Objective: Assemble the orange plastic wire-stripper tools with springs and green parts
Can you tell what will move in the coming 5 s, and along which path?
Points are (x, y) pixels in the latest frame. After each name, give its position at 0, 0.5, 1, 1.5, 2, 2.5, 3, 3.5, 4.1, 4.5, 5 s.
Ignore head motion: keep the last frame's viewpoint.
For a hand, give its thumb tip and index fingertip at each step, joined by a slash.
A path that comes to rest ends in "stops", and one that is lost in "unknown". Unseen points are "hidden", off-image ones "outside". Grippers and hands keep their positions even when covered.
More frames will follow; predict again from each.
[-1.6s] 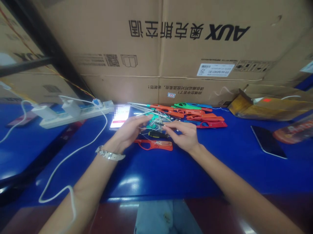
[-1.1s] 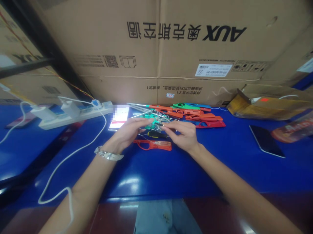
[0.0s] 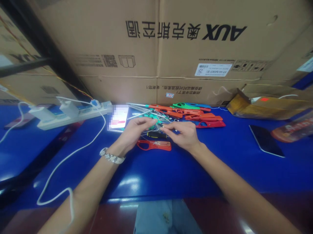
green plastic trigger: (157, 124) (157, 126) (151, 132) (145, 136) (143, 141) (145, 142) stops
small black part with white wire: (160, 127) (159, 129) (156, 135) (152, 141) (156, 142) (157, 135) (155, 138) hidden hidden hidden hidden
left hand: (157, 122)/(156, 125) (156, 125)/(153, 128) (154, 135)/(153, 137) (150, 140)/(147, 144) (147, 129)/(146, 132) (157, 139)/(152, 138) (153, 135)/(154, 134) (152, 145)/(154, 144) (151, 144)/(152, 148) (147, 141)/(152, 139) (137, 135)/(140, 134)
right hand: (162, 129)/(163, 131) (162, 131)/(160, 133) (158, 137)/(157, 138) (156, 144)/(157, 145) (159, 142)/(159, 142) (161, 136)/(161, 136) (158, 143)/(158, 143) (155, 146)/(155, 146) (160, 147)/(156, 145) (161, 150)/(156, 148) (159, 146)/(155, 143)

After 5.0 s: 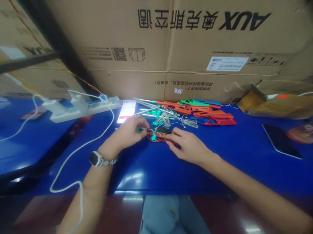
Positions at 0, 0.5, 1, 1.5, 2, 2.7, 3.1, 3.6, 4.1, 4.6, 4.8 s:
green plastic trigger: (154, 137) (154, 137) (153, 137) (154, 137) (154, 135) (157, 138) (154, 135) (149, 131) (143, 125) (148, 128) (147, 126)
left hand: (146, 130)/(148, 130) (142, 129)/(146, 126) (145, 130)/(148, 126) (154, 136)/(152, 139) (155, 132)/(149, 138) (156, 135)/(151, 142) (154, 133)/(149, 140) (152, 129)/(146, 135) (146, 122)/(140, 129) (148, 125)/(143, 132) (148, 124)/(142, 130)
right hand: (168, 141)/(163, 138) (161, 141)/(163, 138) (162, 134)/(163, 135) (161, 142)/(162, 142) (160, 142)/(162, 142) (160, 142)/(162, 142) (163, 140)/(165, 137) (164, 141)/(168, 134) (168, 137)/(170, 138) (160, 141)/(167, 138) (161, 140)/(168, 139)

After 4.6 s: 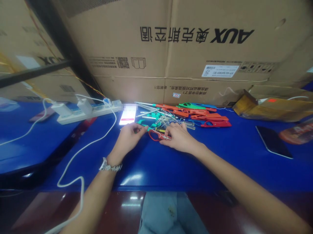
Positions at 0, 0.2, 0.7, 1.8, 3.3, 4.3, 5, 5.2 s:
orange plastic tool shell: (160, 135) (160, 135) (164, 115) (164, 120) (163, 118) (164, 119) (165, 116) (165, 115)
green plastic trigger: (148, 129) (147, 128) (156, 124) (162, 120) hidden (162, 121) (162, 116) (163, 115)
left hand: (149, 126)/(144, 133) (148, 126)/(143, 131) (154, 121)/(150, 126) (163, 120)/(161, 123) (167, 117)/(166, 123) (165, 115)/(164, 121) (167, 118)/(162, 122) (166, 118)/(161, 121)
right hand: (160, 142)/(166, 138) (160, 141)/(167, 139) (163, 119)/(166, 124) (164, 125)/(166, 129) (163, 123)/(166, 129) (162, 123)/(164, 130) (166, 121)/(167, 126) (166, 122)/(167, 125)

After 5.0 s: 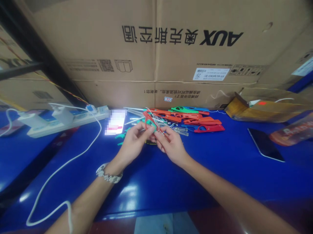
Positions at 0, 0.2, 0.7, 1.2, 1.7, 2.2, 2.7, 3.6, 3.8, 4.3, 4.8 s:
orange plastic tool shell: (155, 125) (155, 124) (154, 127) (154, 127) (153, 128) (152, 128) (154, 129) (153, 129) (153, 130) (152, 133) (154, 130)
green plastic trigger: (152, 125) (153, 125) (151, 126) (151, 126) (150, 128) (149, 128) (150, 129) (152, 129) (152, 130) (151, 133) (153, 130)
left hand: (156, 128)/(152, 132) (156, 128)/(151, 132) (155, 132)/(149, 133) (155, 132)/(150, 132) (156, 133)/(151, 133) (154, 133)/(151, 132) (155, 131)/(151, 133) (157, 134)/(152, 133) (156, 132)/(152, 132) (156, 127)/(155, 129) (156, 130)/(156, 128)
right hand: (156, 132)/(158, 136) (157, 133)/(158, 135) (154, 135)/(155, 138) (153, 134)/(153, 136) (153, 135)/(152, 137) (153, 134)/(153, 137) (152, 138)/(153, 137) (154, 134)/(156, 138) stops

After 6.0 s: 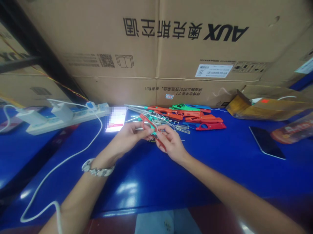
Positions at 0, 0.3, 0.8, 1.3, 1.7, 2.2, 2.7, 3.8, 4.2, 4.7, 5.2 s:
orange plastic tool shell: (154, 129) (153, 129) (156, 128) (159, 133) (161, 133) (161, 133) (159, 136) (159, 144) (154, 147) (148, 148) (148, 142)
green plastic trigger: (154, 131) (153, 131) (155, 130) (156, 130) (158, 130) (158, 133) (158, 136) (157, 141) (154, 143) (147, 144) (147, 137)
silver metal tube: hidden hidden hidden hidden hidden hidden hidden (140, 122) (140, 122) (139, 123) (163, 98)
left hand: (157, 131)/(154, 133) (158, 131)/(154, 134) (157, 130)/(155, 136) (159, 130)/(155, 136) (160, 136)/(153, 137) (154, 130)/(153, 127) (161, 133)/(156, 132) (163, 136)/(160, 136) (161, 137)/(156, 138) (156, 137)/(152, 139) (153, 131)/(149, 134)
right hand: (156, 132)/(156, 134) (157, 133)/(155, 134) (156, 135)/(160, 133) (158, 135)/(158, 130) (159, 128)/(156, 134) (160, 123)/(155, 137) (155, 130)/(155, 134) (167, 117)/(167, 123) (147, 132)/(157, 124) (147, 132)/(150, 124) (158, 103)/(163, 104)

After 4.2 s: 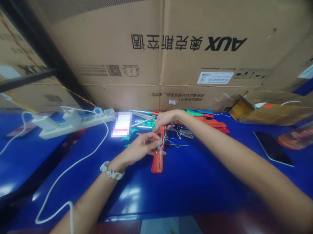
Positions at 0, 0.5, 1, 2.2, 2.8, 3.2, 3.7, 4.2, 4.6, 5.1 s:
orange plastic tool shell: (158, 152) (152, 153) (152, 147) (156, 149) (157, 149) (160, 151) (158, 154) (161, 150) (165, 143) (160, 139)
green plastic trigger: (158, 148) (152, 149) (152, 142) (155, 145) (157, 145) (159, 145) (156, 145) (156, 144) (159, 140) (154, 155)
silver metal tube: (144, 127) (143, 128) (167, 105) (165, 105) (163, 107) (160, 110) (149, 112) (140, 116) (133, 118) (130, 118)
left hand: (165, 142)/(160, 143) (160, 143)/(156, 144) (157, 137)/(154, 139) (162, 139)/(160, 137) (164, 139)/(162, 138) (164, 141)/(163, 139) (156, 129)/(156, 130) (154, 129)/(153, 130) (153, 127)/(149, 130) (150, 124)/(147, 128)
right hand: (151, 137)/(161, 129) (151, 137)/(154, 129) (162, 109)/(166, 110) (158, 112)/(165, 113) (156, 114)/(162, 116) (154, 116)/(160, 117) (144, 121)/(152, 121) (147, 117)/(150, 116) (158, 129)/(159, 131) (160, 134)/(158, 135)

